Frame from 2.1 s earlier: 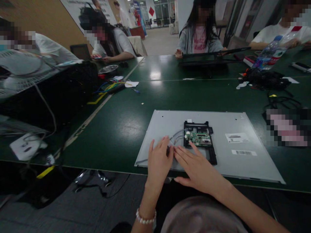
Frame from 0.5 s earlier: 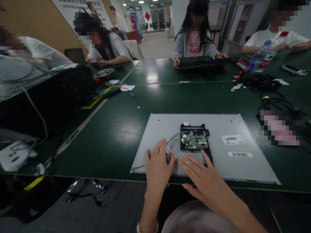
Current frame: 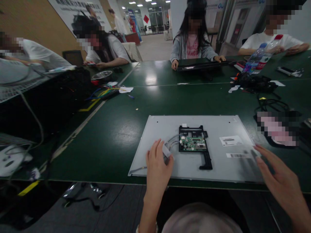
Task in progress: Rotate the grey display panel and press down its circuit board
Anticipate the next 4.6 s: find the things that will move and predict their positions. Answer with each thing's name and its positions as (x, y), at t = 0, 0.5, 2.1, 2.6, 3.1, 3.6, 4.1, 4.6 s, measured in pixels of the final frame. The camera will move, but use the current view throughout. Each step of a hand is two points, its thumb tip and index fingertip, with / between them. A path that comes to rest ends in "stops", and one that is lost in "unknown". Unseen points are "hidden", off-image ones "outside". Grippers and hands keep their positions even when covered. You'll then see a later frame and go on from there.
grey display panel: (198, 148) (198, 148) (194, 146) (188, 145) (180, 144) (170, 143) (163, 141) (157, 141)
green circuit board in black bracket: (193, 142) (193, 142) (189, 141) (183, 141) (175, 139) (167, 138) (159, 137) (152, 137)
long grey tape strip: (166, 151) (166, 151) (161, 150) (156, 149) (151, 151) (140, 145) (134, 146) (129, 146)
small white tape piece: (184, 126) (184, 126) (181, 124) (176, 124) (169, 123) (162, 122) (155, 122) (150, 121)
left hand: (169, 155)/(165, 142) (148, 147)/(137, 136) (148, 148)/(135, 137) (155, 154)/(149, 142) (159, 154)/(156, 143) (162, 154)/(160, 144) (167, 154)/(164, 144) (169, 154)/(166, 144)
right hand: (258, 161)/(255, 148) (269, 153)/(264, 141) (266, 151)/(257, 139) (254, 150)/(248, 138) (235, 150)/(231, 138) (217, 158)/(213, 145) (204, 162)/(200, 147) (196, 161)/(193, 146)

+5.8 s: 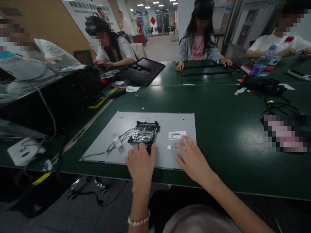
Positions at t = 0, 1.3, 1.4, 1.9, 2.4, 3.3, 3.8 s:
green circuit board in black bracket: (144, 135) (144, 135) (144, 135) (143, 136) (95, 123) (133, 132) (133, 132)
small white tape piece: (142, 120) (142, 120) (142, 120) (142, 120) (142, 120) (142, 120) (121, 114)
left hand: (153, 146)/(145, 150) (118, 143)/(120, 141) (120, 143)/(120, 141) (154, 147)/(145, 142) (98, 128)/(95, 135) (133, 137)/(128, 136) (127, 119)/(126, 116)

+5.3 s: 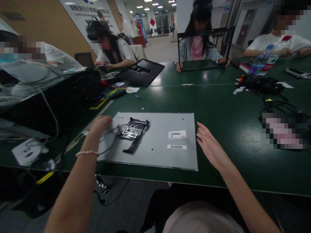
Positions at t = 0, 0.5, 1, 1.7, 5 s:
grey display panel: (150, 139) (150, 139) (150, 139) (158, 139) (197, 144)
green circuit board in black bracket: (132, 131) (132, 131) (132, 131) (141, 132) (178, 136)
left hand: (114, 115)/(113, 115) (110, 119)/(112, 117) (112, 117)/(114, 118) (117, 119)/(118, 118) (141, 129)/(143, 124)
right hand: (197, 134)/(198, 123) (207, 131)/(204, 123) (213, 133)/(206, 124) (221, 137)/(213, 127) unknown

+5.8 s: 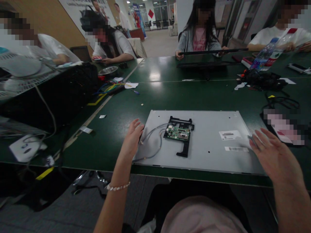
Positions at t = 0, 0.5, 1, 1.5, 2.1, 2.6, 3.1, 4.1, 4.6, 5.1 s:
green circuit board in black bracket: (178, 132) (178, 132) (181, 133) (193, 135) stops
small white tape piece: (102, 116) (102, 116) (102, 116) (102, 116) (102, 116) (102, 116) (102, 116) hidden hidden (154, 104)
left hand: (145, 126)/(141, 120) (167, 141)/(169, 120) (172, 141)/(174, 120) (186, 144)/(185, 124) (190, 144)/(188, 124) (186, 148)/(184, 123) (187, 146)/(183, 125) (117, 113)/(111, 113) (107, 113)/(103, 120) (151, 108)/(151, 110)
right hand: (257, 147)/(257, 141) (198, 150)/(197, 131) (188, 153)/(189, 131) (201, 153)/(204, 132) (205, 151)/(207, 132) (211, 147)/(212, 131) (209, 149)/(210, 133) (206, 152)/(204, 137) stops

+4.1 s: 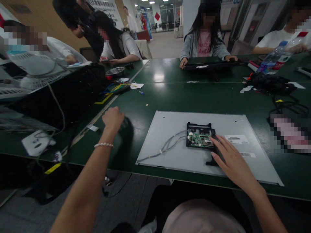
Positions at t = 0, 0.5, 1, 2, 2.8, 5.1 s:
small white tape piece: hidden hidden (162, 105) (196, 121) hidden (193, 122)
left hand: (124, 112)/(118, 112) (116, 112)/(111, 118) (158, 108)/(157, 110) (192, 123)/(192, 124) (193, 126)/(194, 127) (103, 130)/(104, 129)
right hand: (213, 154)/(211, 139) (213, 153)/(210, 138) (214, 154)/(211, 139) (216, 153)/(213, 139) (216, 154)/(213, 138) (218, 153)/(217, 139)

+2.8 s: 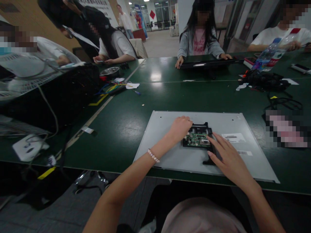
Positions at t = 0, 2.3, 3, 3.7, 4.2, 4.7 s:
long grey tape strip: (87, 129) hidden (153, 144) (160, 142) (162, 142) (164, 145)
left hand: (187, 126)/(189, 127) (96, 133)/(96, 132) (148, 144)/(153, 137) (163, 150)/(161, 138) (159, 153)/(159, 142) (160, 151)/(165, 142)
right hand: (210, 153)/(207, 138) (213, 153)/(212, 138) (214, 153)/(210, 139) (176, 158)/(167, 146) (166, 152)/(162, 151) (170, 154)/(165, 152)

